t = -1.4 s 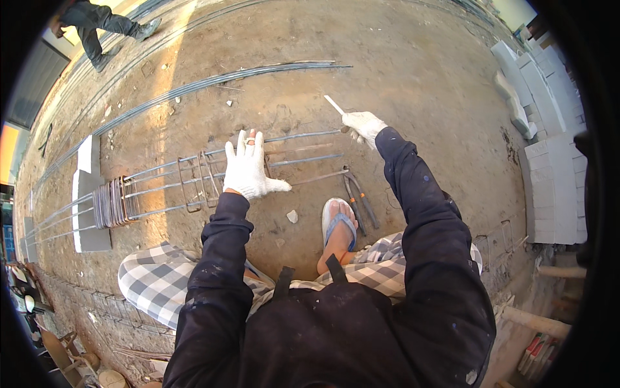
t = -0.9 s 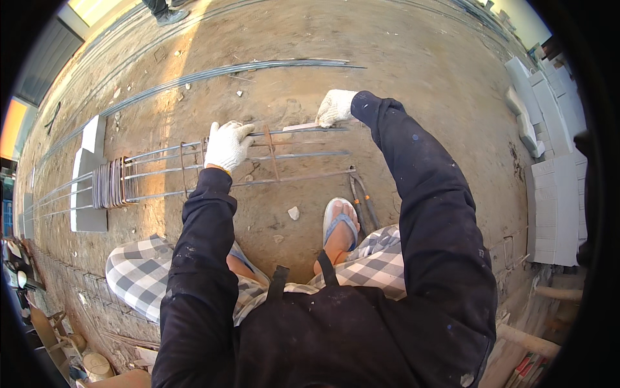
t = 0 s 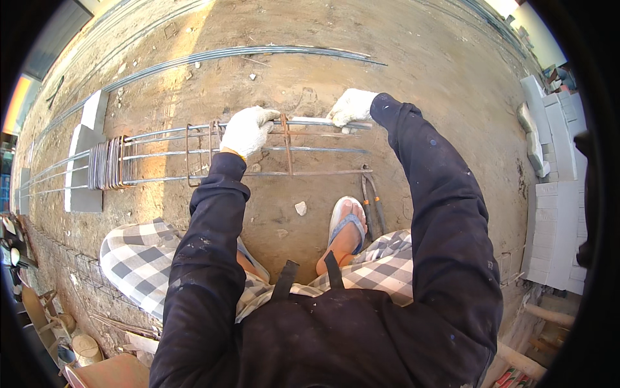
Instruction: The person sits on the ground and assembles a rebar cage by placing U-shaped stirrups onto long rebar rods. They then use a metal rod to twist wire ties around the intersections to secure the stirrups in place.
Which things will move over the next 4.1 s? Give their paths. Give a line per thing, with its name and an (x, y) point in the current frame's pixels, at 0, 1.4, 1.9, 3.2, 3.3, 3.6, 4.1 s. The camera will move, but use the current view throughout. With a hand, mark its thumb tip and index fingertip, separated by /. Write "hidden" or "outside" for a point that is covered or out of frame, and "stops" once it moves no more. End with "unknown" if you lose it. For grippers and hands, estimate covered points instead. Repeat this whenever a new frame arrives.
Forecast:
flat white measuring stick: (325, 121) (326, 117) (328, 118) (333, 133) (333, 143) (331, 164) (332, 163)
left hand: (271, 124)/(276, 114) (289, 175)/(283, 102) (292, 176)/(285, 107) (291, 173)/(282, 106) stops
right hand: (336, 123)/(327, 121) (334, 120)/(327, 118) (332, 121)/(325, 119) (342, 135)/(337, 134) (343, 143)/(337, 142) (336, 167)/(331, 161) (334, 164)/(329, 163)

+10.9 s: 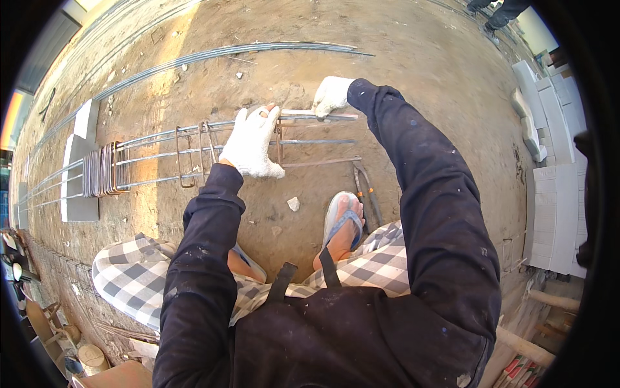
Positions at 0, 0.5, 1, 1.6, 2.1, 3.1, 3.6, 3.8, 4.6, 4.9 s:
flat white measuring stick: (320, 113) (317, 115) (317, 117) (314, 107) (315, 107) (315, 211) (309, 211) (309, 211) (309, 211) hidden
single thin tie wire: hidden hidden hidden hidden hidden hidden hidden hidden (367, 127) (324, 62)
left hand: (278, 167)/(275, 108) (281, 169)/(267, 100) (282, 170)/(269, 99) (283, 168)/(269, 99) (283, 168)/(272, 101) (269, 170)/(261, 107) (65, 195)/(46, 171) (76, 275)/(60, 266) (365, 148)/(368, 142) (150, 216)/(124, 182)
right hand: (320, 117)/(315, 114) (318, 117)/(313, 113) (316, 119)/(311, 115) (316, 110)/(312, 107) (316, 109)/(310, 105) (340, 192)/(339, 183) (401, 207)/(404, 195) (390, 196)/(394, 193) (373, 97)/(359, 74) (344, 138)/(326, 124)

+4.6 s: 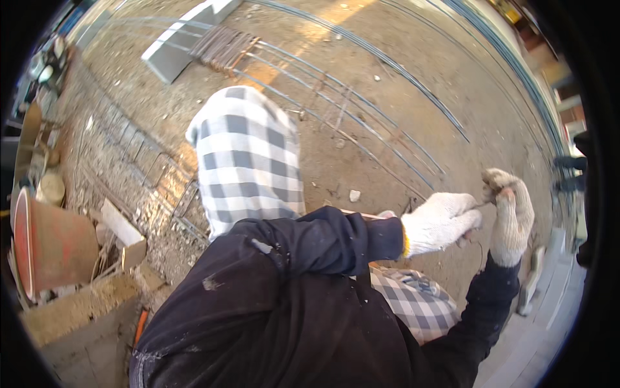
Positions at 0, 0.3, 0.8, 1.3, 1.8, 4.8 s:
single thin tie wire: (481, 206) (487, 145) (458, 123) (507, 165) (510, 149) (541, 184)
bunch of black tie wires: hidden hidden hidden (173, 251) (131, 230) (149, 346)
left hand: (472, 216)/(471, 213) (356, 141)/(336, 90) (190, 297)/(189, 296) (166, 242)/(176, 242) (138, 228)/(139, 225) (103, 351)/(105, 345)
right hand: (501, 195)/(498, 172) (458, 197)/(451, 177) (446, 155)/(443, 139) (491, 179)/(489, 169) (490, 181)/(490, 169) (564, 112)/(559, 110)

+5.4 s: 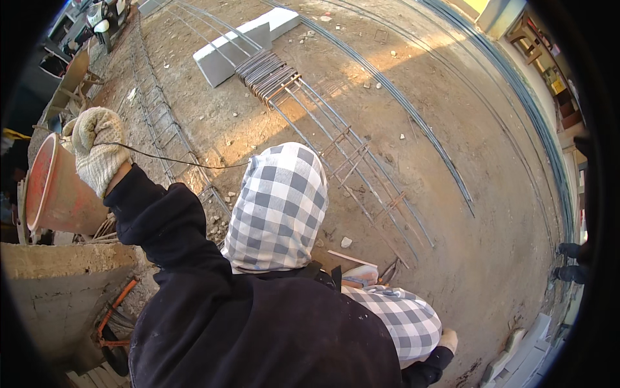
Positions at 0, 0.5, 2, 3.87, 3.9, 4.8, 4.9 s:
flat white measuring stick: (353, 259) (353, 259) (353, 259) (375, 244) stops
bunch of black tie wires: (121, 145) (174, 159) (367, 212) (303, 133) stops
left hand: (63, 132)/(64, 140) (123, 133)/(120, 140) (367, 204)/(375, 200) (350, 220)/(355, 220) (350, 221)/(355, 221) stops
right hand: (437, 335)/(448, 332) (280, 183)/(279, 149) (411, 277)/(415, 274) (367, 246)/(374, 238) stops

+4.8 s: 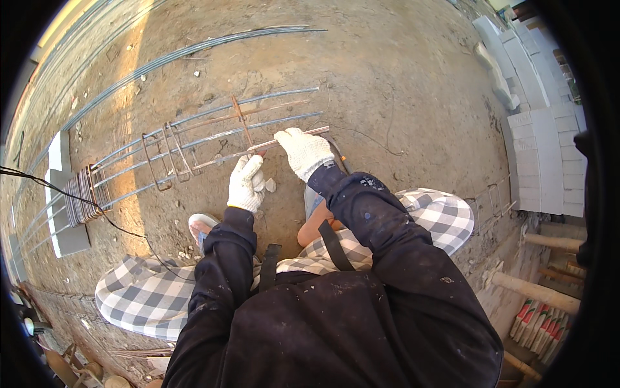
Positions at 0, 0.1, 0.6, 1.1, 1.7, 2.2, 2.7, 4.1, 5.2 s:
flat white measuring stick: (289, 139) (289, 139) (284, 139) (290, 139) (293, 138) (294, 138) (296, 138) (282, 137) (285, 173)
left hand: (258, 158)/(261, 152) (258, 158)/(261, 152) (257, 158)/(255, 157) (258, 153)/(258, 159) (247, 156)/(251, 155) (248, 157)/(248, 154) (249, 157)/(249, 152) (244, 162)/(243, 160) (262, 154)/(261, 149)
right hand: (289, 148)/(281, 136) (288, 148)/(281, 137) (290, 147)/(282, 134) (287, 150)/(282, 140) (288, 152)/(283, 141) (287, 151)/(283, 143) (285, 148)/(283, 143) (288, 146)/(284, 141) (294, 154)/(295, 142)

